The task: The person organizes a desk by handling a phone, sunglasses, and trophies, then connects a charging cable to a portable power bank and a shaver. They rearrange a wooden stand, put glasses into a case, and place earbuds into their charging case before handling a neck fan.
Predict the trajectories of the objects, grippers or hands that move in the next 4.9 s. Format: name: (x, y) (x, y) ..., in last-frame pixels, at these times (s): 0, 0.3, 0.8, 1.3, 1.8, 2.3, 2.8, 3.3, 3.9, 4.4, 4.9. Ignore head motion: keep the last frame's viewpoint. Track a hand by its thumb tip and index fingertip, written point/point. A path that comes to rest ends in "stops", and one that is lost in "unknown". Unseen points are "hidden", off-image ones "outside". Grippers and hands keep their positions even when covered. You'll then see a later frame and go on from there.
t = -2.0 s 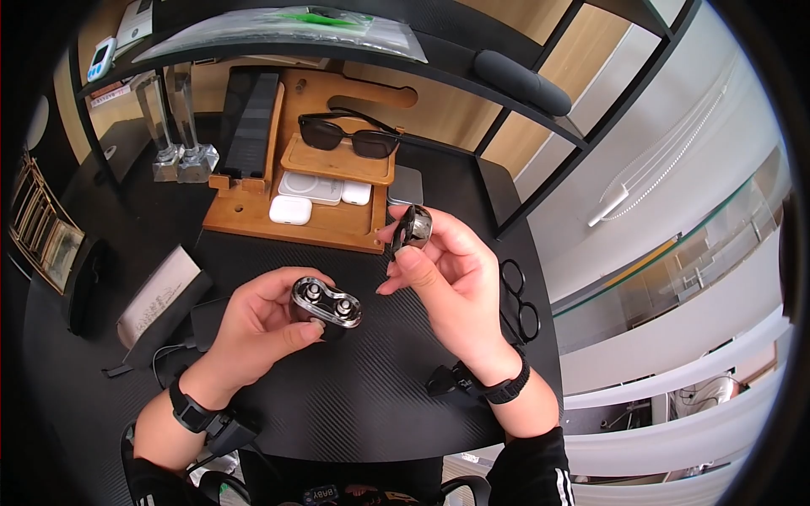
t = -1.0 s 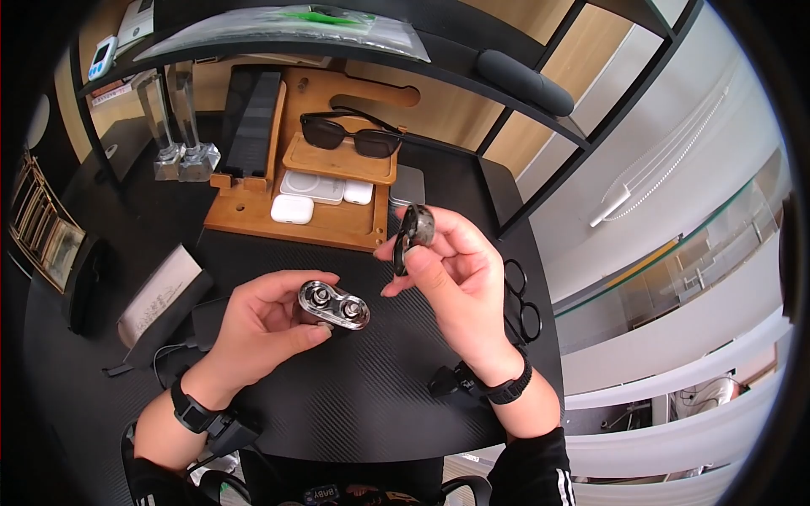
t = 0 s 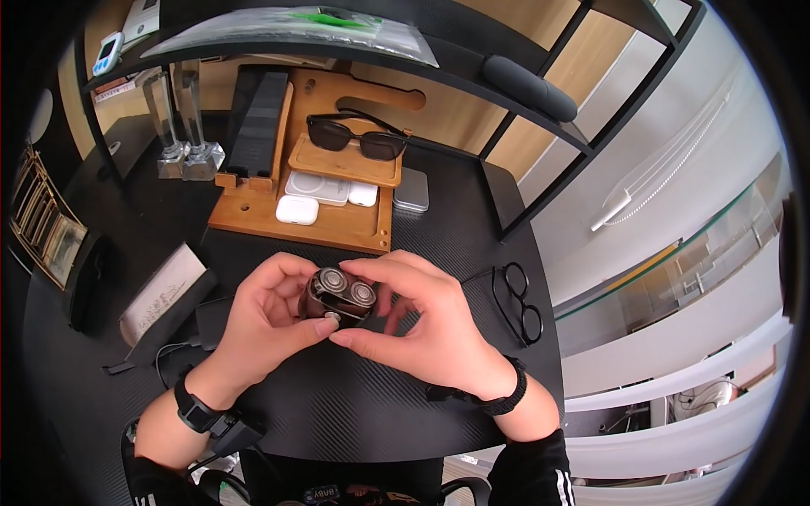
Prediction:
compact metallic electric shaver: (334, 304) (334, 303) (389, 232) (386, 227) (365, 218) (360, 216) (353, 219) (349, 216) stops
left hand: (331, 329)/(322, 276) (329, 323)/(322, 275) (332, 332)/(325, 250) (345, 357)/(359, 310) (355, 371)/(367, 334) (356, 375)/(370, 346) (356, 380)/(371, 351) (359, 383)/(372, 356) (358, 387)/(372, 359) (357, 396)/(377, 364) (356, 413)/(374, 394)
right hand: (346, 332)/(349, 269) (343, 336)/(341, 291) (391, 241)/(372, 229) (387, 224)/(382, 227) (368, 205)/(366, 216) (353, 223)/(367, 215) (344, 242)/(355, 215) (347, 240)/(348, 204) (346, 240)/(354, 202) (364, 235)/(394, 232) (409, 302)/(408, 298)

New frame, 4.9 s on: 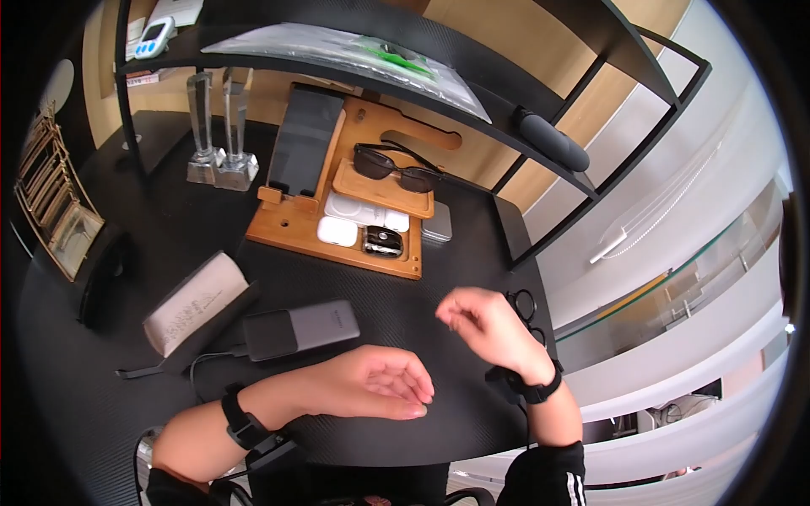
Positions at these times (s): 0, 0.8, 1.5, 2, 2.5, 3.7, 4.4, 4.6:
gray glasses case with pale lining: (201, 310) (201, 310) (195, 291) (276, 322) (295, 359) (269, 352) (219, 317) (206, 309)
round black-framed eyeglasses: (528, 316) (528, 316) (528, 316) (528, 316) (528, 316) (520, 312) (298, 317) (242, 312)
left hand: (416, 414)/(429, 397) (180, 378)/(170, 303) (175, 324)/(181, 312) (238, 399)/(251, 367) (261, 410)/(238, 321) (232, 359)/(245, 330) (198, 348)/(195, 313) (199, 352)/(184, 301)
right hand: (450, 320)/(449, 317) (336, 380)/(299, 309) (335, 383)/(304, 313) (299, 417)/(292, 306) (329, 374)/(307, 307) (511, 336)/(529, 321) (313, 363)/(322, 322) (273, 357)/(271, 301)

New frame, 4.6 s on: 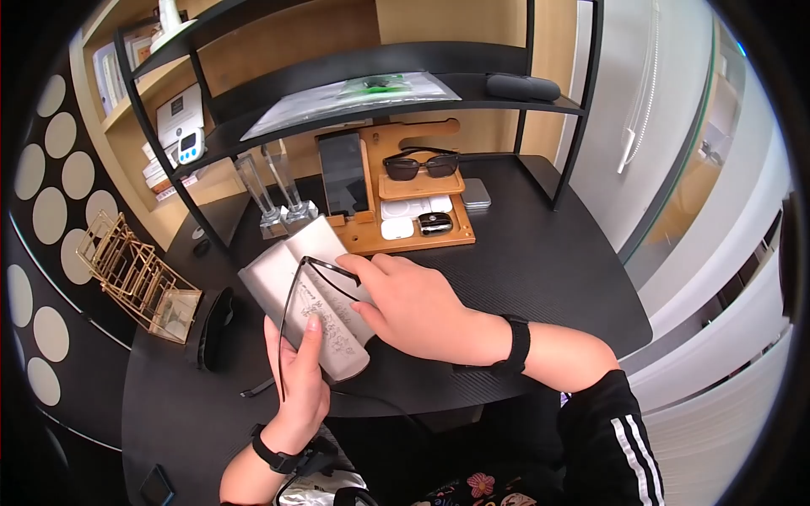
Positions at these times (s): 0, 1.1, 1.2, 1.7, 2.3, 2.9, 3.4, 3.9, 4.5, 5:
gray glasses case with pale lining: (310, 297) (272, 295) (276, 295) (280, 299) (289, 300) (276, 301) (263, 291) (264, 303) (267, 298) (273, 294)
round black-framed eyeglasses: (335, 278) (275, 277) (267, 292) (272, 300) (281, 302) (272, 306) (256, 306) hidden hidden hidden
left hand: (310, 316)/(292, 293) (289, 317)/(274, 303) (287, 318)/(277, 305) (285, 322)/(278, 308) (281, 322)/(285, 310) (272, 318)/(275, 305) (236, 306)/(243, 292) (254, 303)/(255, 288) (268, 305)/(261, 283) (258, 302)/(262, 280)
right hand: (363, 304)/(352, 264) (288, 298)/(284, 260) (287, 307)/(281, 275) (287, 301)/(285, 290) (289, 302)/(276, 261) (289, 312)/(272, 268) (299, 256)/(288, 260) (299, 330)/(275, 281) (304, 343)/(278, 277) (311, 343)/(287, 268)

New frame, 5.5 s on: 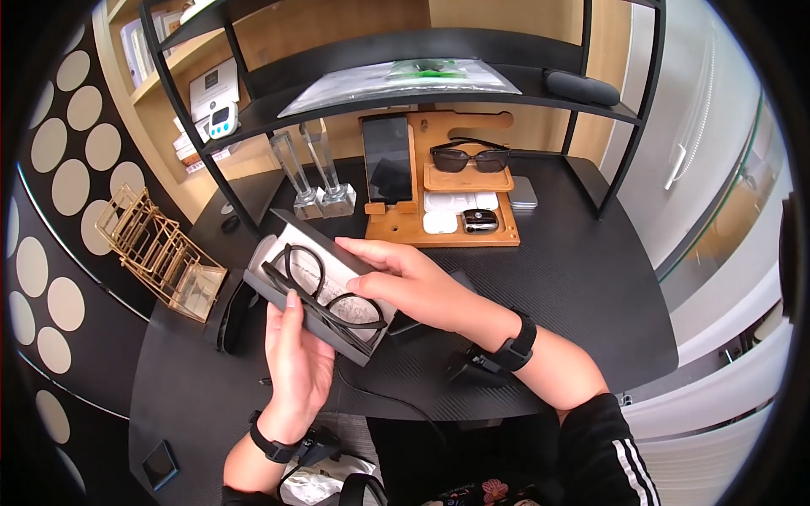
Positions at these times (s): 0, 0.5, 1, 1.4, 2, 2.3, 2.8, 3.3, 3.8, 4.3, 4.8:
gray glasses case with pale lining: (320, 288) (325, 272) (313, 274) (327, 285) (333, 292) (302, 302) (289, 298) (345, 294) (306, 258) (309, 224) (308, 221)
round black-framed eyeglasses: (324, 295) (308, 285) (320, 281) (322, 302) (316, 307) hidden hidden hidden hidden hidden hidden
left hand: (288, 294)/(300, 273) (301, 302)/(298, 276) (296, 300)/(292, 274) (307, 305)/(303, 280) (300, 295)/(305, 280) (245, 302)/(290, 272) (283, 300)/(273, 270) (308, 303)/(296, 274) (277, 289)/(254, 256) (286, 341)/(275, 314) (296, 355)/(281, 333)
right hand: (352, 284)/(333, 244) (341, 329)/(336, 298) (349, 287)/(319, 255) (349, 307)/(333, 299) (364, 238)/(347, 238) (330, 316)/(308, 265) (327, 339)/(309, 264) (390, 317)/(365, 271) (351, 261)/(333, 231) (341, 223)/(330, 213) (339, 216)/(333, 204)

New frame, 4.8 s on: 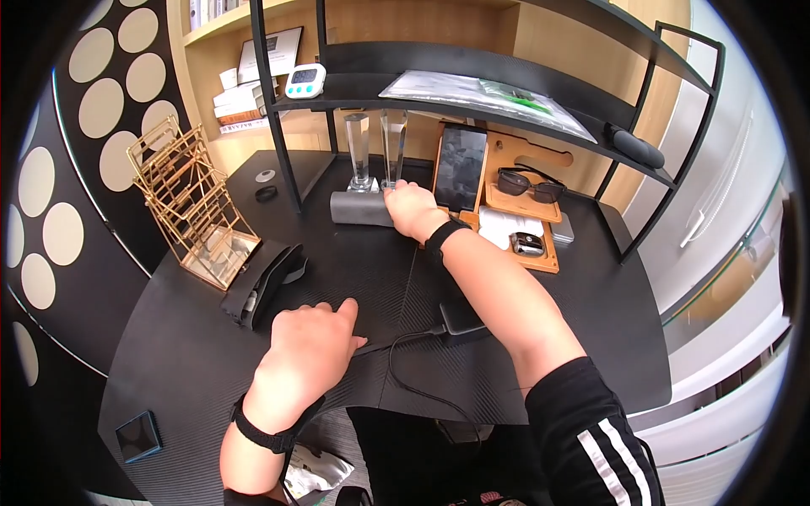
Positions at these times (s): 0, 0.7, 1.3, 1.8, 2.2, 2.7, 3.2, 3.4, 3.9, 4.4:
black leather glasses pouch with strap: (263, 282) (263, 282) (263, 282) (263, 282) (263, 282) (263, 282) (263, 282) (263, 282) (263, 282) (282, 277)
dark gray power bank with cable: (464, 318) (464, 318) (464, 318) (464, 318) (464, 318) (464, 318) (464, 318) (481, 311) stops
left hand: (356, 343)/(342, 317) (363, 350)/(345, 322) (370, 360)/(356, 328) (370, 362)/(357, 328) unknown
right hand: (399, 210)/(394, 198) (397, 218)/(395, 201) (405, 223)/(400, 215) (402, 221)/(392, 210) (403, 224)/(390, 207) (445, 225)/(445, 206) (534, 305)/(526, 268) (523, 322)/(511, 278) (509, 327)/(507, 285) (512, 329)/(509, 288)

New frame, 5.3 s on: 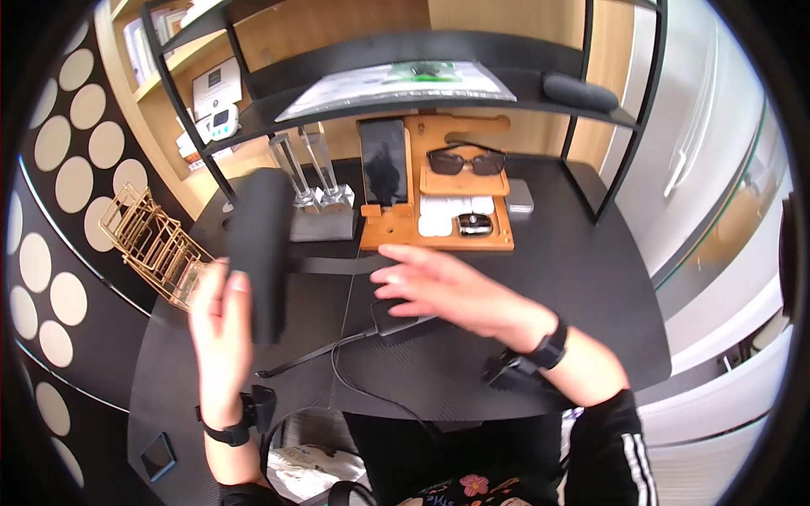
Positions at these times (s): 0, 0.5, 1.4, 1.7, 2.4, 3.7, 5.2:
black leather glasses pouch with strap: (259, 253) (375, 270) (373, 296) (365, 303) (355, 295) (372, 299) (300, 270)
left hand: (236, 278)/(237, 267) (381, 344)/(361, 317) (362, 330)/(341, 278) (363, 325)/(334, 273) (352, 322)/(318, 267) (362, 333)/(337, 281) (276, 278)/(289, 277)
right hand: (393, 277)/(380, 252) (371, 280)/(363, 282) (366, 292)/(376, 268) (376, 278)/(377, 271) (380, 307)/(412, 208) (365, 311)/(375, 305) (325, 296)/(298, 263)

